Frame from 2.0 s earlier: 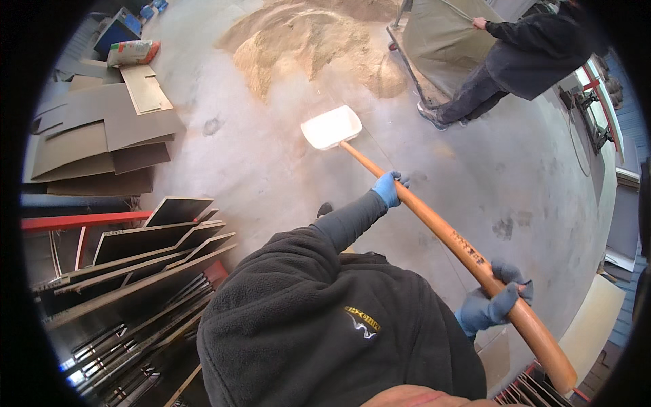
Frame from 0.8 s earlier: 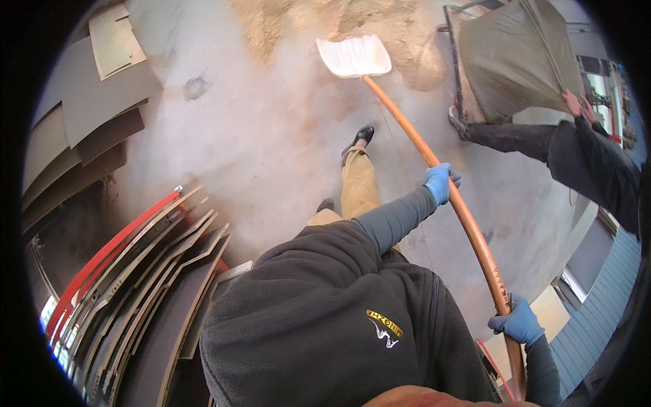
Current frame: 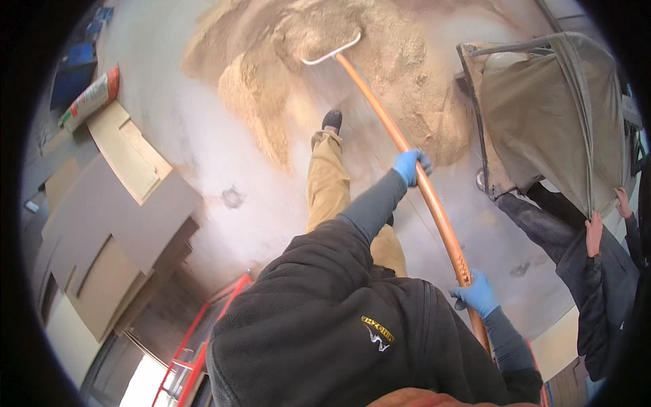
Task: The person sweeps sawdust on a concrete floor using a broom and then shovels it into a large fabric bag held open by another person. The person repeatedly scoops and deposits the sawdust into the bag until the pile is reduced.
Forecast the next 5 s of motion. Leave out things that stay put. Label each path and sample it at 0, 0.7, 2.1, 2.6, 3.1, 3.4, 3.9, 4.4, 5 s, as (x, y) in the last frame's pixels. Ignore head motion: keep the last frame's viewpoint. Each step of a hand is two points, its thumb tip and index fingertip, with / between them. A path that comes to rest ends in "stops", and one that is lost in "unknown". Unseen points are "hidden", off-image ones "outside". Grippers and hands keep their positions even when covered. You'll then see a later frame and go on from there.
white scoop shovel with wooden handle: (374, 105) (356, 94) (367, 102) (389, 108) (405, 123) (412, 134) (463, 174) (468, 181) (547, 213)
left hand: (423, 153)/(422, 155) (345, 76)/(344, 84) (363, 68)/(363, 69) (390, 57)/(391, 58) (420, 65)/(420, 67) (431, 71)/(429, 71) (469, 94)/(467, 94) (475, 101)/(471, 102) (556, 125)/(556, 131)
right hand: (452, 291)/(460, 284) (400, 187)/(407, 183) (396, 195)/(402, 193) (395, 229)/(402, 228) (374, 258)/(383, 258) (375, 273)/(384, 271) (428, 314)/(437, 310) (439, 317)/(447, 313) (494, 330)/(499, 325)

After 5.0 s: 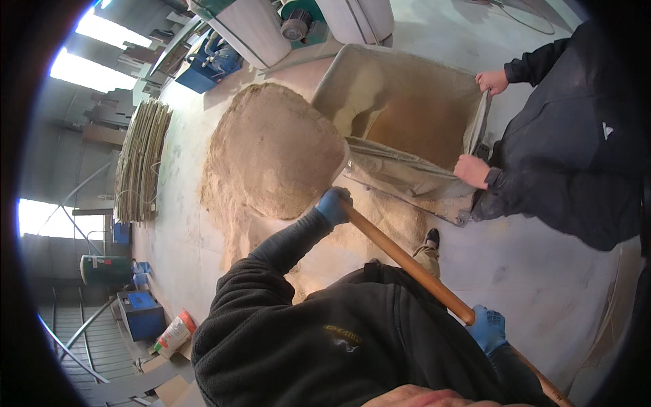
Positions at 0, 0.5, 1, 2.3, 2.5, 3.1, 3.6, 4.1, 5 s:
white scoop shovel with wooden handle: (376, 237) (439, 203) (446, 197) (432, 277) (460, 317) (483, 371) (512, 398) (539, 388) (551, 390)
left hand: (344, 191)/(344, 195) (410, 163)/(412, 164) (422, 172)/(419, 169) (435, 260)/(438, 260) (465, 295)/(467, 297) (470, 331)/(470, 330) (489, 350)/(489, 348) (537, 341)/(540, 338) (558, 342)/(559, 340)
right hand: (466, 325)/(475, 316) (510, 310)/(518, 305) (507, 292)/(506, 295) (494, 319)/(495, 312) (522, 341)/(523, 337) (590, 372)/(596, 361) unknown

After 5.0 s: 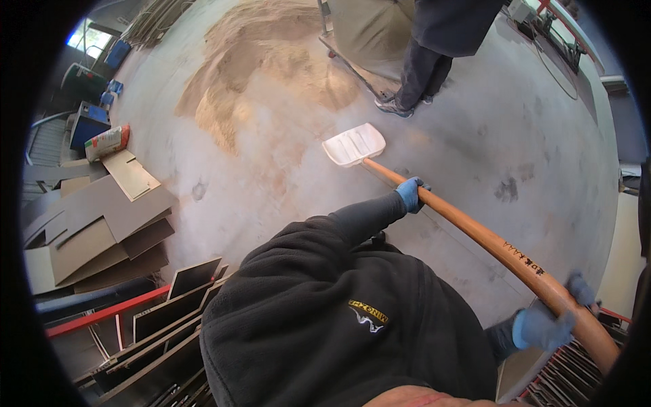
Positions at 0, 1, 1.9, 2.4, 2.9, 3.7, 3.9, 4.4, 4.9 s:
white scoop shovel with wooden handle: (392, 176) (385, 75) (282, 3) (288, 24) outside (221, 42) (214, 57) (213, 71) (204, 76)
left hand: (422, 183)/(425, 185) (416, 109)/(417, 111) (315, 18)/(317, 20) (314, 28)/(320, 31) (327, 8)/(341, 13) (234, 136)/(248, 141) (216, 211)/(227, 215) (216, 192)/(227, 196) (219, 202)/(230, 206)
right hand: (567, 307)/(587, 299) (560, 108)/(574, 109) outside outside outside (268, 24)/(276, 22) (265, 36)/(273, 35) (258, 55)/(267, 52) (236, 65)/(247, 62)

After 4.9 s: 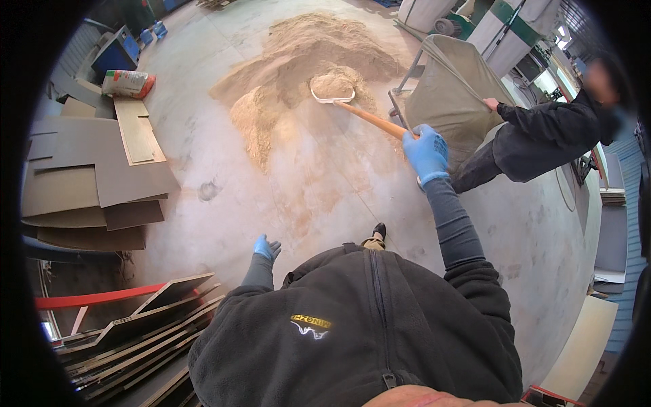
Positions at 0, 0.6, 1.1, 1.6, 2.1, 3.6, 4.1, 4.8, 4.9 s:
white scoop shovel with wooden handle: (358, 112) (360, 117) (359, 115) (357, 110) (357, 109) (371, 97) (399, 89) (411, 65) (411, 63)
left hand: (263, 233)/(269, 240) (264, 226)/(269, 233) (262, 231)/(267, 238) (265, 227)/(270, 234) (267, 225)/(272, 232) (306, 198)/(310, 206) (394, 108)/(408, 118) (399, 88)/(405, 93) (399, 86)/(405, 92)
right hand: (410, 133)/(416, 136) (408, 143)/(414, 143) (409, 140)/(415, 141) (410, 134)/(415, 136) (411, 135)/(416, 137) (407, 135)/(413, 136) (410, 134)/(418, 124) (426, 103)/(429, 83) (426, 99)/(430, 78)

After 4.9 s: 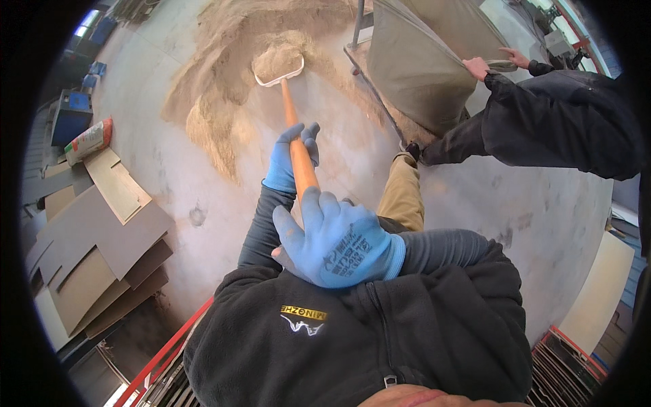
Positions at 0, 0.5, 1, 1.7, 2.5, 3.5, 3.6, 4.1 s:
white scoop shovel with wooden handle: (289, 107) (277, 114) (289, 116) (277, 120) (291, 115) (308, 110) (308, 109) (316, 88)
left hand: (299, 128)/(313, 128) (302, 126)/(312, 128) (313, 127)/(320, 129) (306, 129)/(313, 129) (310, 129)/(322, 127) (332, 125)/(338, 124) (335, 123)/(340, 124) (356, 103)/(364, 105)
right hand: (294, 249)/(290, 208) (286, 244)/(291, 203) (313, 237)/(312, 196) (300, 242)/(297, 203) (307, 246)/(310, 207) (358, 234)/(358, 202) (362, 231)/(366, 199) (438, 186)/(440, 162)

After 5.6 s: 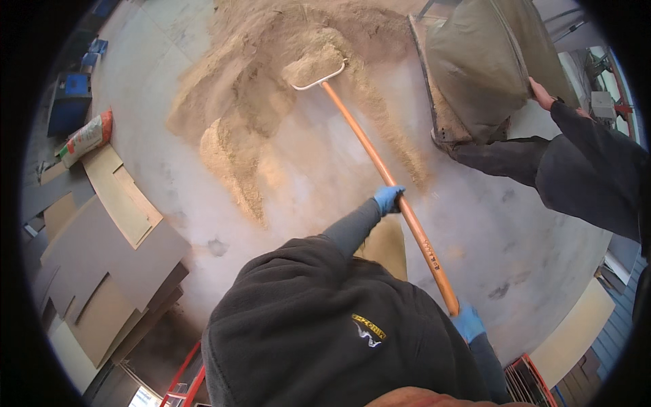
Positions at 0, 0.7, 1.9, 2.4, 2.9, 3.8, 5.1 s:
white scoop shovel with wooden handle: (356, 129) (336, 98) (336, 113) (337, 98) (341, 87) (383, 86) (524, 97)
left hand: (403, 186)/(402, 190) (303, 84)/(305, 89) (333, 90)/(333, 91) (336, 72)/(335, 73) (345, 52)/(344, 52) (378, 46)/(376, 44) (514, 77)/(515, 79)
right hand: (448, 319)/(460, 301) (359, 145)/(364, 148) (358, 166)/(363, 165) (356, 162)/(361, 162) (348, 152)/(355, 154) (401, 166)/(407, 168) (541, 189)/(536, 191)

